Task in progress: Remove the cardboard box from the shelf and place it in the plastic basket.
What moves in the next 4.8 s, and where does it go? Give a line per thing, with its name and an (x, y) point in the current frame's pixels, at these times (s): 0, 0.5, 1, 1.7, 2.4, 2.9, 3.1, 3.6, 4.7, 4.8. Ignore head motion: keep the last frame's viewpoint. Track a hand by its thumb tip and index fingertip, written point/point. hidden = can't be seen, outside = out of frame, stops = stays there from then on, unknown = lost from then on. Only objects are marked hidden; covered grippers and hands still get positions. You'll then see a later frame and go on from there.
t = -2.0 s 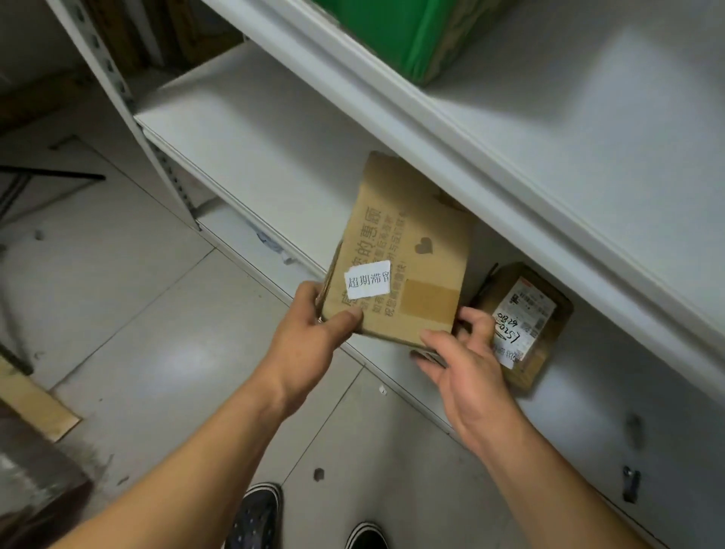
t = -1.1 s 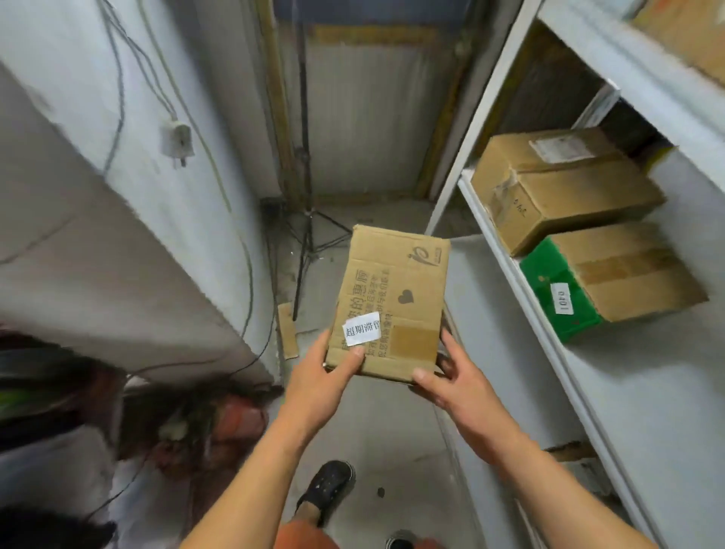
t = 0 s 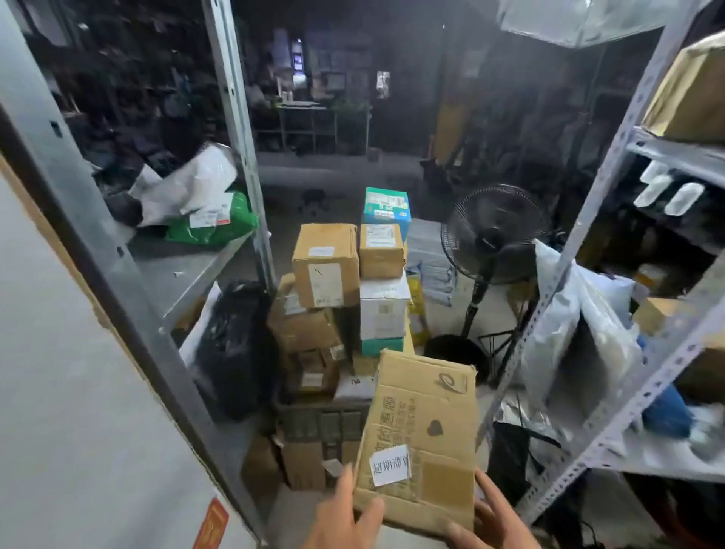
tan cardboard box with heart print: (419, 439) (398, 238) (386, 177) (386, 187) stops
left hand: (481, 330)/(461, 306) (372, 269)/(370, 272) (364, 166)/(359, 179) (371, 171)/(361, 184) (371, 172)/(361, 164) (396, 256)/(391, 242) (430, 311)/(428, 292) outside unknown
right hand: (436, 545)/(451, 467) (436, 278)/(445, 241) (404, 176)/(397, 168) (408, 179)/(402, 176) (413, 192)/(418, 160) (434, 267)/(445, 245) (466, 329)/(481, 311) outside unknown

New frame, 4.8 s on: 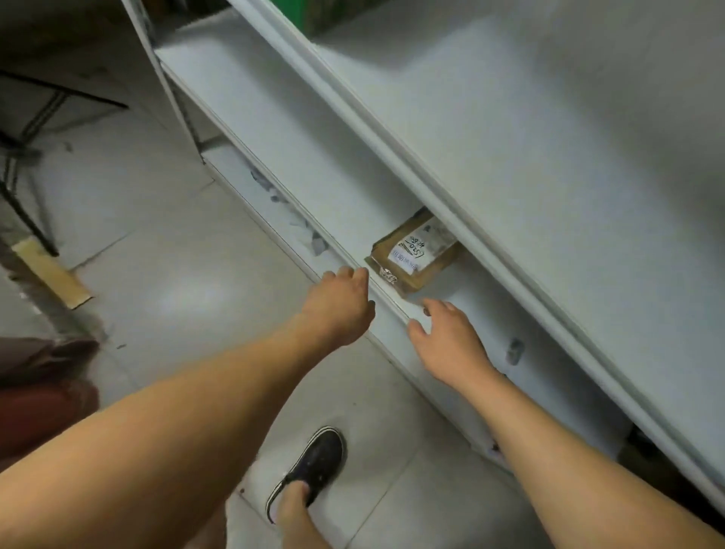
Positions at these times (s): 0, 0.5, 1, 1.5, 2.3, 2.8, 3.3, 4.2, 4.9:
small brown box with handwritten shipping label: (417, 249) (428, 247) (387, 258) (168, 185) hidden hidden hidden hidden hidden
left hand: (373, 299)/(357, 276) (400, 271)/(394, 244) (373, 291)/(357, 277) (85, 243)/(82, 216) unknown
right hand: (414, 318)/(423, 301) (414, 267)/(421, 275) (399, 295)/(409, 273) (159, 249)/(212, 166) unknown

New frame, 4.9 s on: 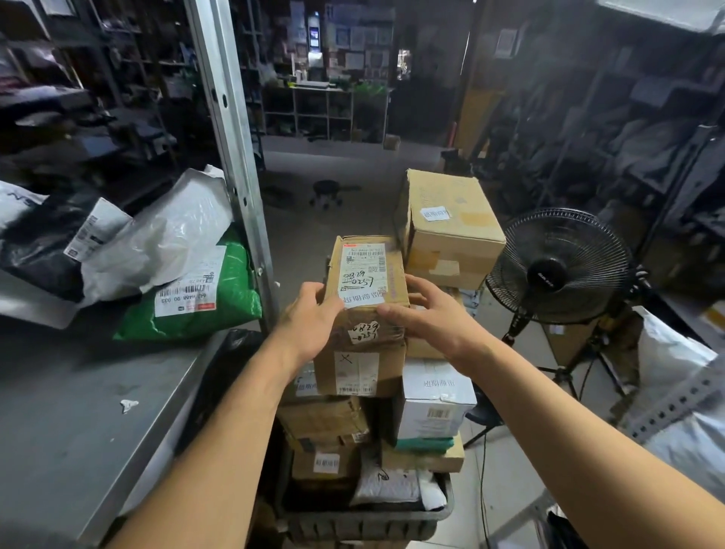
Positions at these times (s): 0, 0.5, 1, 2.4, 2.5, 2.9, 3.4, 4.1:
small brown box with handwritten shipping label: (365, 285) (372, 287) (370, 285) (409, 162) (398, 163) (356, 229) (335, 247) (345, 165)
left hand: (342, 291)/(333, 288) (337, 282)/(323, 275) (344, 291)/(343, 289) (386, 172)/(390, 160) (377, 173)/(380, 159) (329, 256)/(334, 231) (310, 255)/(325, 242) (343, 174)/(327, 177)
right hand: (381, 307)/(397, 272) (387, 309)/(406, 272) (389, 307)/(399, 265) (442, 175)/(438, 147) (428, 181)/(427, 158) (384, 259)/(389, 229) (360, 261)/(358, 243) (390, 177)/(370, 154)

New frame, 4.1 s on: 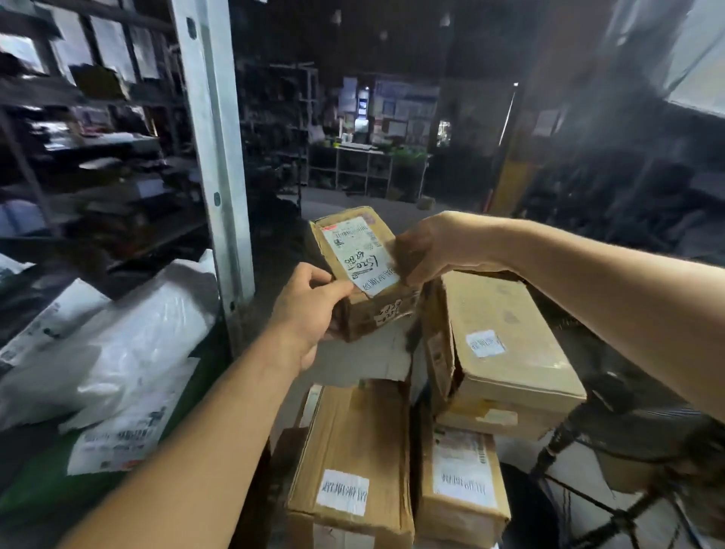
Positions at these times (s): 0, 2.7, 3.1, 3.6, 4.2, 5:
small brown box with handwritten shipping label: (362, 267) (365, 363) (364, 364) (371, 362) (372, 370) (377, 368)
right hand: (416, 285)/(396, 251) (373, 332)/(360, 336) (380, 328)/(350, 326) (387, 328)/(374, 343) (400, 318)/(396, 338) (387, 326)/(386, 330)

